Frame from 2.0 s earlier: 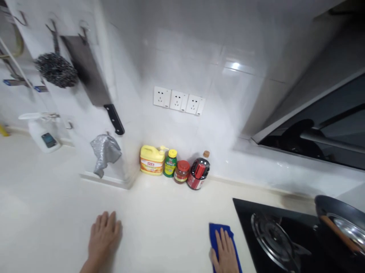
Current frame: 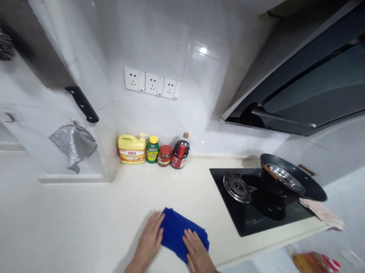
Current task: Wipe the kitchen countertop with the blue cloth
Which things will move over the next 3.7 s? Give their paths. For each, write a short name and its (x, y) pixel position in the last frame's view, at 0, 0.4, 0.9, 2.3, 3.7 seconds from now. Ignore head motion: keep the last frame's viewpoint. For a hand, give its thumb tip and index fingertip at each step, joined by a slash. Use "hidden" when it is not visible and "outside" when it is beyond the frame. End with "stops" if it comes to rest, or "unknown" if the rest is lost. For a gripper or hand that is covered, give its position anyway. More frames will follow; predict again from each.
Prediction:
blue cloth: (182, 237) (183, 233) (183, 233) (182, 223) (189, 224)
left hand: (158, 231)/(156, 217) (171, 240)/(175, 225) (167, 214)/(168, 208) (167, 205)/(165, 204) (163, 221)/(160, 214)
right hand: (191, 253)/(183, 236) (198, 242)/(188, 232) (201, 229)/(195, 223) (197, 226)/(197, 224) (213, 212)/(211, 207)

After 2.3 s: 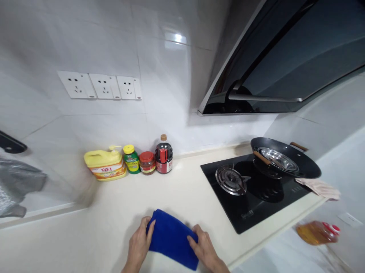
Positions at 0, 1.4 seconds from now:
blue cloth: (172, 238) (182, 236)
left hand: (152, 223)/(152, 220) (149, 242)/(148, 232)
right hand: (189, 237)/(190, 234) (205, 216)/(204, 211)

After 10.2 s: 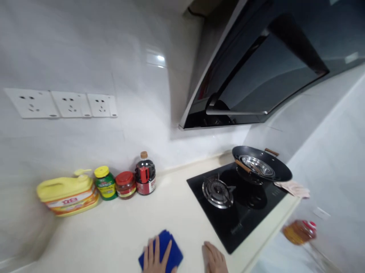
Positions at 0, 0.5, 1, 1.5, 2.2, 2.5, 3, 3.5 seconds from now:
blue cloth: (162, 254) (163, 220) outside outside outside outside outside outside
left hand: (171, 261)/(171, 240) (173, 228)/(171, 211) outside/(171, 272) outside outside outside unknown
right hand: (208, 263)/(203, 245) (212, 265)/(203, 245) (209, 262)/(204, 250) (172, 271)/(164, 250) outside/(162, 251) (170, 268)/(164, 252) unknown

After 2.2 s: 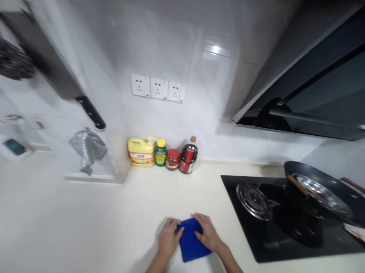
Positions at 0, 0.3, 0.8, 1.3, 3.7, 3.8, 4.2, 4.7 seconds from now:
blue cloth: (194, 239) (193, 236) (184, 236) (175, 236) hidden (66, 230) (49, 242) (37, 245)
left hand: (181, 227)/(182, 225) (177, 233)/(180, 229) unknown

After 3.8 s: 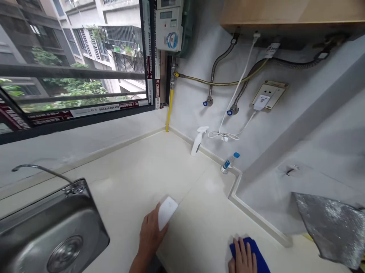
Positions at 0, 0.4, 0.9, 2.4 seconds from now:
blue cloth: (249, 257) (229, 251) (229, 251) (181, 159)
white power bank: (165, 215) (157, 208) (156, 212) (156, 212)
left hand: (163, 221)/(158, 205) (156, 213)/(151, 198) (146, 197)/(138, 190) (137, 192)/(131, 185)
right hand: (233, 259)/(237, 239) (211, 245)/(216, 230) (215, 247)/(220, 230) (175, 162)/(176, 155)

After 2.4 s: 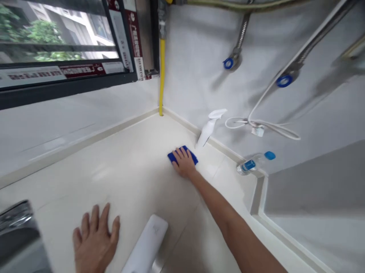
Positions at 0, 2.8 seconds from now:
blue cloth: (182, 157) (223, 184)
left hand: (116, 220)/(108, 206) (112, 231)/(106, 215)
right hand: (174, 162)/(174, 152) (211, 189)/(214, 173)

